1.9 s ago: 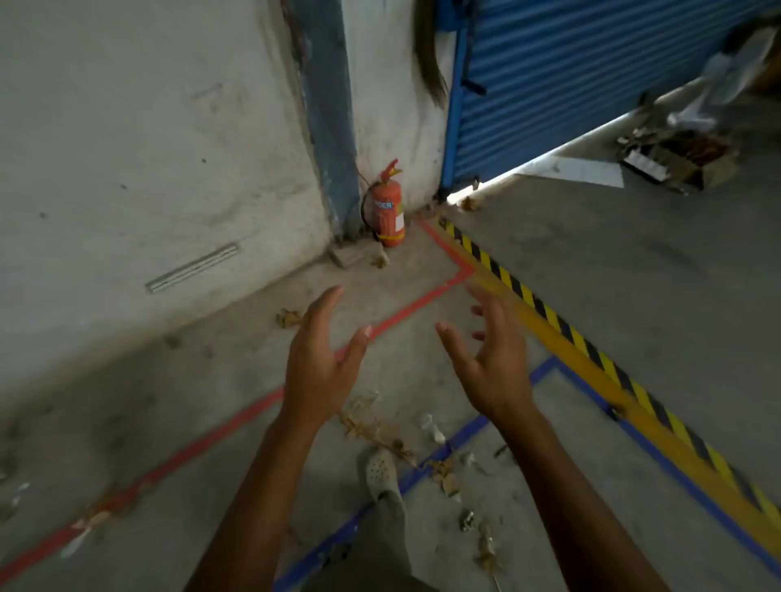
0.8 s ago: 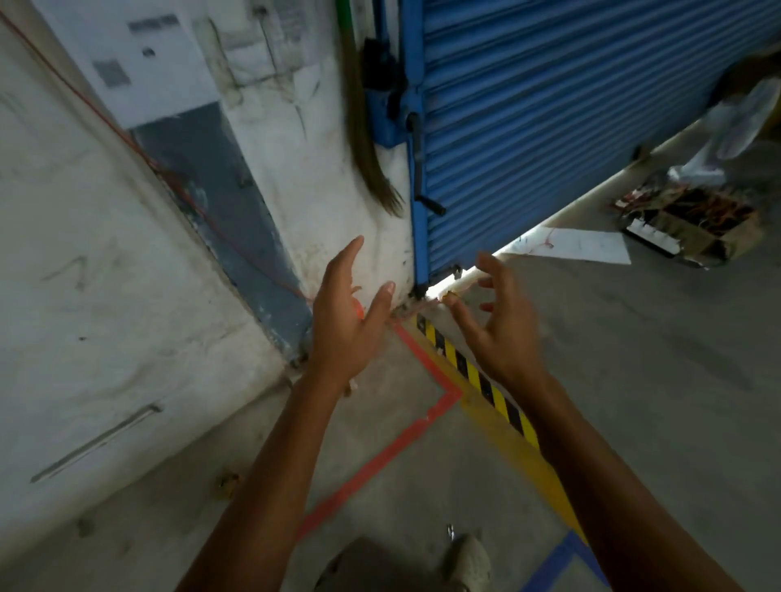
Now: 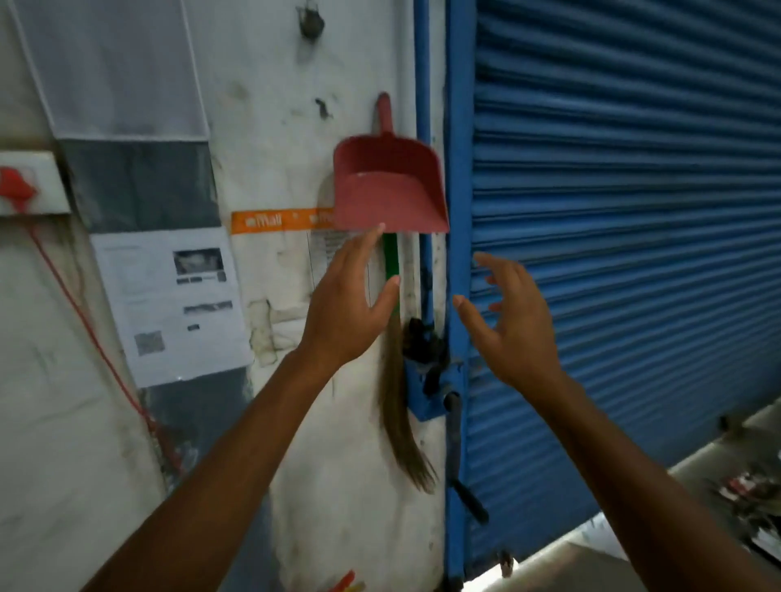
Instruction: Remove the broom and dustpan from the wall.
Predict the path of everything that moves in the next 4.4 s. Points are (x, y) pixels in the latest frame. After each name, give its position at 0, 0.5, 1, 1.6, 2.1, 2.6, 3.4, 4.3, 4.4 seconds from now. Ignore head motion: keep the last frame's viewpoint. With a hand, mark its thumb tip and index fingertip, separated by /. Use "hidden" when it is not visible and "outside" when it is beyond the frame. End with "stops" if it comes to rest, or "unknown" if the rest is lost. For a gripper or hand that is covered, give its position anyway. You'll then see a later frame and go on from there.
red plastic dustpan: (389, 183) (390, 173) (396, 189) (383, 204) (364, 213) (341, 237) (334, 241) (348, 449) (364, 477)
grass broom with green handle: (393, 317) (393, 317) (393, 317) (393, 317) (393, 317) (366, 300) (365, 290) (359, 491) (358, 508)
left hand: (395, 274)/(378, 224) (374, 169)/(369, 142) (379, 114)/(372, 121) (396, 124)/(378, 123) (370, 127)/(359, 130) (356, 157)/(353, 158) (345, 160)/(343, 163) (343, 342)/(336, 356) (347, 388)/(344, 392)
right hand: (457, 294)/(475, 256) (411, 191)/(421, 163) (420, 133)/(421, 113) (431, 125)/(425, 112) (426, 136)/(416, 119) (385, 178)/(392, 163) (375, 144)/(388, 144) (361, 347)/(361, 346) (366, 375)/(361, 370)

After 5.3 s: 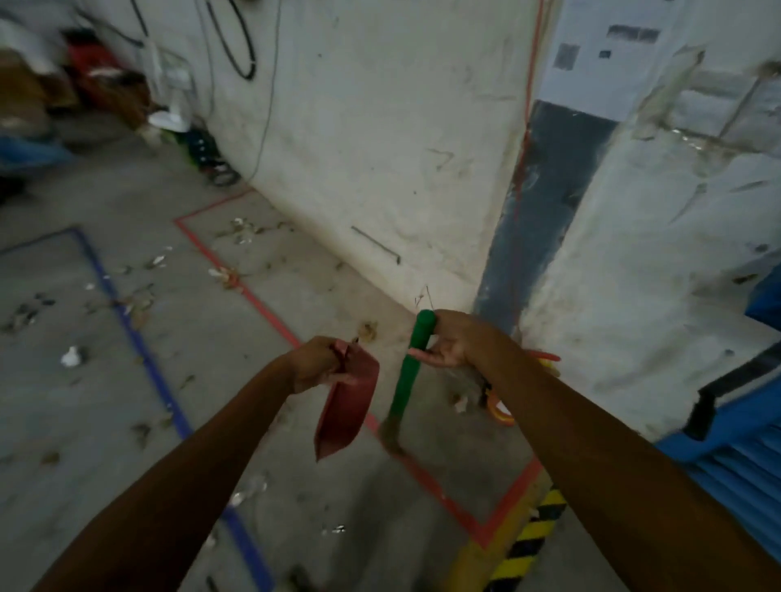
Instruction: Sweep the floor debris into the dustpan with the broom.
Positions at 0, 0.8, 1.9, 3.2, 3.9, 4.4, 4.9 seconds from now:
red plastic dustpan: (345, 400) (110, 376) (47, 254) outside (60, 435) (131, 555) outside
grass broom with green handle: (400, 403) (163, 301) (98, 199) (94, 301) (209, 391) (246, 488) outside
left hand: (339, 370)/(357, 364) (84, 404)/(88, 391) (87, 300)/(84, 302) outside (62, 462)/(72, 476) outside outside
right hand: (412, 324)/(408, 337) (175, 316)/(178, 331) (143, 266)/(138, 269) (88, 337)/(88, 357) (194, 432)/(187, 439) (260, 528)/(254, 540) outside

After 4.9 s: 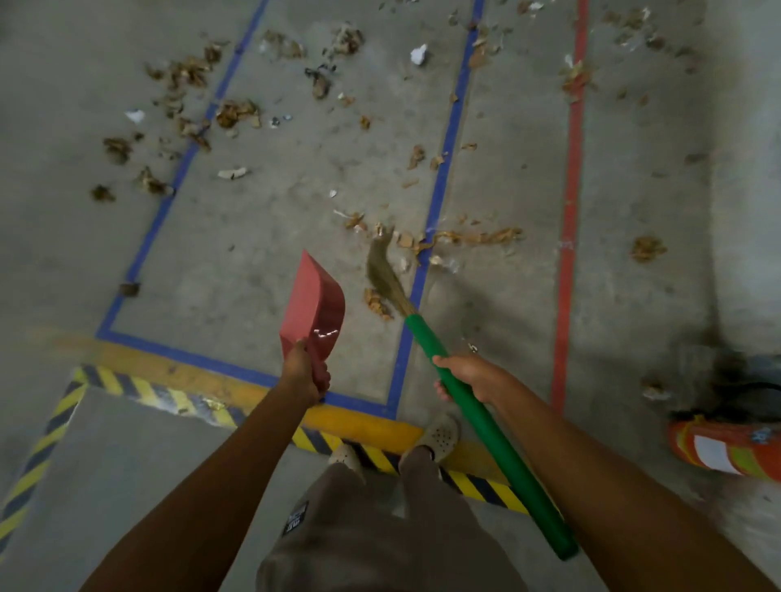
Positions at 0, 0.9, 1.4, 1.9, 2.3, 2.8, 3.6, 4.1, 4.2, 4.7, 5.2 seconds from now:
red plastic dustpan: (314, 309) (232, 451) (285, 464) (324, 420) (337, 378) (372, 374) (427, 345) (418, 357) (416, 363) (399, 380) (394, 372)
grass broom with green handle: (421, 330) (320, 425) (376, 415) (387, 386) (402, 350) (438, 374) (487, 327) (478, 349) (476, 355) (486, 408) (442, 384)
heap of brown paper scraps: (421, 244) (421, 244) (421, 244) (421, 244) (421, 244) (421, 244) (439, 237) (437, 242) stops
left hand: (308, 341)/(317, 354) (240, 473)/(238, 487) (302, 479)/(308, 486) (332, 438)/(340, 449) (342, 394)/(347, 404) (376, 393)/(378, 406) (425, 362)/(427, 375) (414, 376)/(415, 390) (410, 381)/(411, 396) (393, 398)/(391, 411) (390, 391)/(388, 401)
right hand: (435, 363)/(437, 376) (344, 439)/(347, 445) (394, 420)/(406, 412) (401, 387)/(410, 382) (412, 361)/(421, 362) (450, 385)/(458, 393) (497, 342)/(506, 347) (477, 376)/(479, 379) (471, 391)/(474, 386) (466, 423)/(466, 430) (435, 402)/(436, 404)

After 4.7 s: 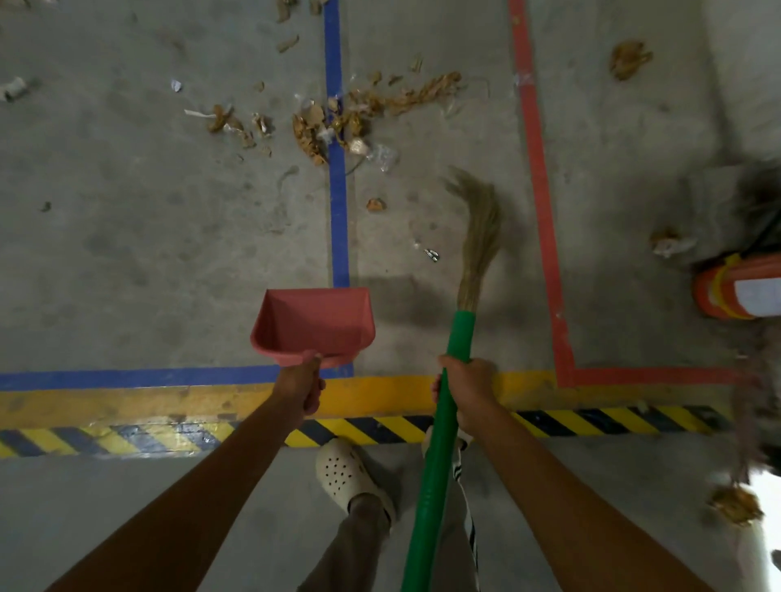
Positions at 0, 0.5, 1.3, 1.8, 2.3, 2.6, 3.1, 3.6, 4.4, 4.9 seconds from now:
red plastic dustpan: (315, 325) (309, 315) (393, 200) (404, 155) (478, 60) (485, 82) (517, 70) (553, 60) (449, 91) (370, 124)
grass broom with green handle: (463, 327) (387, 310) (533, 218) (507, 159) (604, 86) (576, 113) (631, 50) (660, 82) (572, 89) (443, 122)
heap of brown paper scraps: (342, 122) (342, 122) (342, 122) (341, 110) (351, 112) (351, 112) (351, 112) (351, 112) (351, 112) (345, 95)
left hand: (315, 356)/(312, 378) (313, 346)/(308, 363) (394, 234)/(396, 249) (401, 181)/(405, 198) (472, 91)/(474, 99) (482, 105)/(483, 112) (511, 95)/(514, 103) (545, 83)/(550, 84) (449, 113)/(452, 123) (374, 149)/(380, 154)
right hand: (436, 360)/(440, 370) (382, 342)/(384, 344) (518, 250)/(525, 252) (503, 193)/(507, 195) (582, 120)/(584, 128) (571, 136)/(571, 144) (618, 80)/(623, 84) (652, 103)/(655, 113) (561, 111)/(567, 118) (448, 142)/(456, 143)

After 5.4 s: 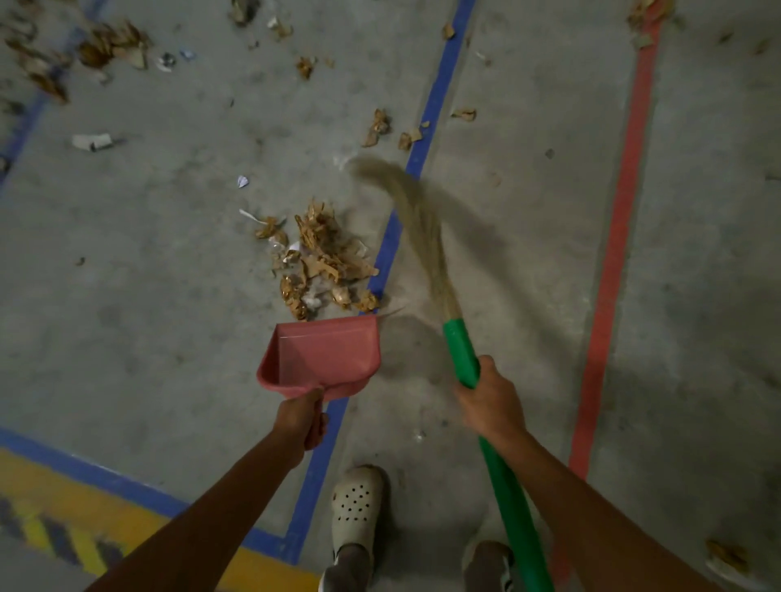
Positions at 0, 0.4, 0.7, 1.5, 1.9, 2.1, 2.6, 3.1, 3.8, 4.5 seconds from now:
red plastic dustpan: (322, 355) (330, 371) (333, 397) (323, 422) (283, 430) (265, 453) (298, 504) (349, 509) (341, 541) (349, 472)
grass broom with green handle: (456, 333) (482, 390) (446, 394) (444, 387) (383, 383) (392, 369) (447, 453) (485, 378) (548, 478) (467, 407)
heap of brown paper scraps: (320, 259) (316, 264) (316, 264) (316, 264) (266, 267) (257, 269) (265, 262) (265, 262) (265, 262) (265, 246)
left hand: (321, 392)/(322, 409) (333, 406)/(341, 423) (339, 433)/(348, 454) (335, 457)/(345, 473) (295, 468)/(307, 485) (279, 491)/(285, 515) (313, 542)/(321, 572) (363, 543)/(367, 558) (354, 580)/outside (356, 517)/(367, 556)
right hand: (455, 383)/(469, 373) (475, 429)/(480, 431) (444, 432)/(455, 428) (447, 429)/(456, 422) (398, 432)/(409, 415) (407, 403)/(418, 405) (462, 471)/(489, 481) (490, 386)/(517, 385) (569, 488)/(587, 474) (485, 426)/(509, 425)

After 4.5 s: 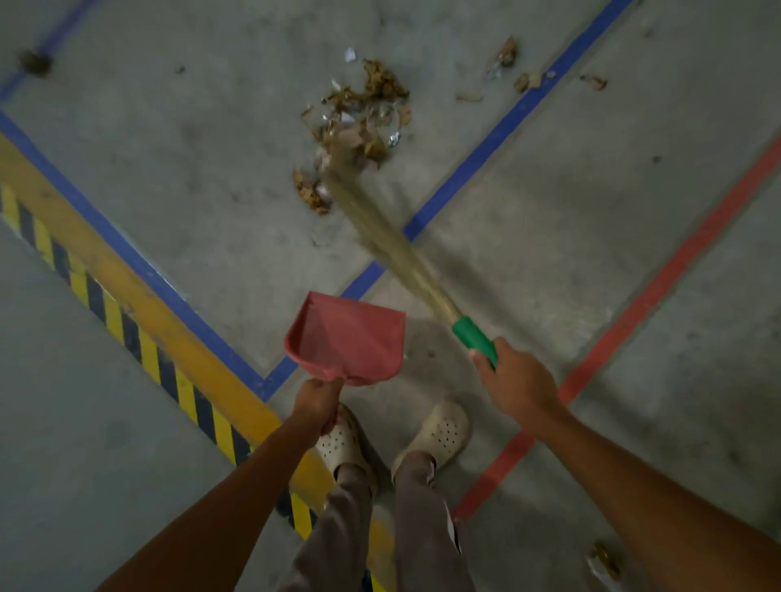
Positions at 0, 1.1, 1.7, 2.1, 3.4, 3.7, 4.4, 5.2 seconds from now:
red plastic dustpan: (348, 339) (296, 273) (258, 197) (234, 226) (126, 142) (121, 100) (62, 91) outside
grass broom with green handle: (467, 331) (392, 251) (328, 180) (347, 188) (212, 100) (241, 50) (169, 84) outside
heap of brown paper scraps: (354, 128) (343, 134) (360, 44) (407, 78) stops
left hand: (339, 374)/(337, 402) (292, 301)/(294, 321) (255, 228)/(255, 247) (235, 251)/(236, 263) (133, 167)/(137, 178) (128, 128)/(129, 140) (63, 115)/(63, 133) outside
right hand: (476, 350)/(495, 360) (393, 255)/(412, 266) (328, 189)/(348, 209) (345, 190)/(364, 217) (212, 108)/(220, 127) (235, 57)/(249, 88) (162, 88)/(175, 114) outside

